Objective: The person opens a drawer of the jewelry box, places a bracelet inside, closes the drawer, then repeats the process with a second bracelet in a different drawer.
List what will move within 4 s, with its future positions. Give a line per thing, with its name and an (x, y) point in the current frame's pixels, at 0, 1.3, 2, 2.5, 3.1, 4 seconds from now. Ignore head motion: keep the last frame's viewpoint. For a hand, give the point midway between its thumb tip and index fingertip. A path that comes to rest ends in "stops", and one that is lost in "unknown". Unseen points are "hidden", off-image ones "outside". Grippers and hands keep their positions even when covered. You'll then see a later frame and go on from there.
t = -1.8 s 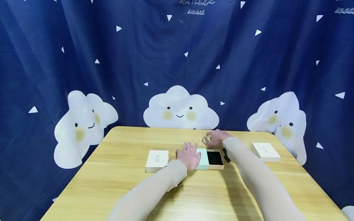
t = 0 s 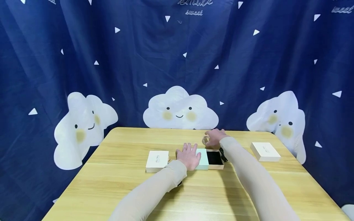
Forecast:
silver bangle bracelet: (207, 141) (213, 143) (216, 147) (216, 151) (215, 155) (213, 156)
right hand: (205, 140) (210, 142) (213, 147) (214, 151) (213, 155) (211, 157)

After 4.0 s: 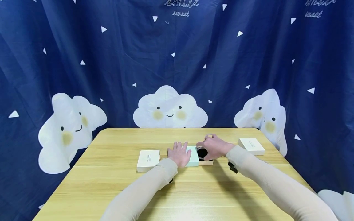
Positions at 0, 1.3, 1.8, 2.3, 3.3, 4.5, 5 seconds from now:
right hand: (200, 154) (202, 153) (205, 154) (208, 155) (208, 155) (202, 155) (200, 155)

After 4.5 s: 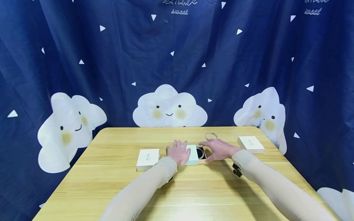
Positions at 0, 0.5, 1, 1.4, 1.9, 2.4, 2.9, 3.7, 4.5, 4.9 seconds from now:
right hand: (201, 154) (200, 154) (198, 154) (196, 154) (194, 154) (195, 153) (194, 153) (195, 152) (193, 151) (193, 154)

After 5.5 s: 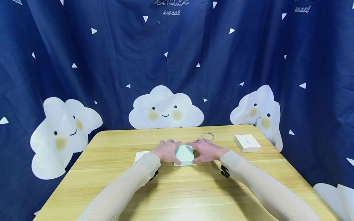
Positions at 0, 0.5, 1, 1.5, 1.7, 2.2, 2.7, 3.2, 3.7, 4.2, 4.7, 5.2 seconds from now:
mint green jewelry box with drawer: (184, 155) (178, 157) (172, 158) (169, 159) stops
left hand: (181, 153) (175, 155) (169, 156) (165, 158) (165, 158) (164, 158) (169, 154) (170, 150) stops
right hand: (188, 154) (182, 156) (176, 157) (173, 159) (173, 159) (172, 159) (172, 159) (175, 159) (178, 160) (184, 158) (197, 154) (210, 147)

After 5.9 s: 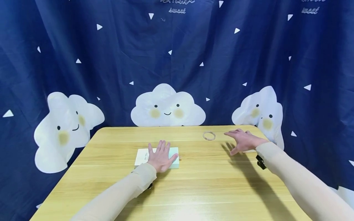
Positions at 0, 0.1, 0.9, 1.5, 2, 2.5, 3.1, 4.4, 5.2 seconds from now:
white jewelry box: (249, 144) (249, 144) (249, 144) (248, 144) (249, 143) (248, 144) (246, 143) (238, 144) (227, 147)
right hand: (227, 144) (229, 143) (241, 142) (245, 144) (245, 143) (245, 144) (242, 143) (232, 144) (222, 147)

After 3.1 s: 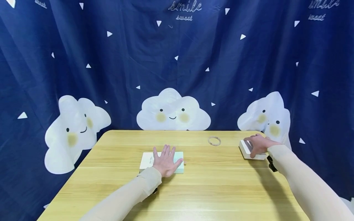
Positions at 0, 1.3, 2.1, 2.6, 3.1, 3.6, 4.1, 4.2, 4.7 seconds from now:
white jewelry box: (253, 149) (244, 150) (233, 152) (228, 153) (223, 154) (217, 155) (213, 156) stops
right hand: (248, 149) (238, 149) (228, 152) (222, 153) (217, 155) (211, 156) (207, 157) (206, 157) (205, 159)

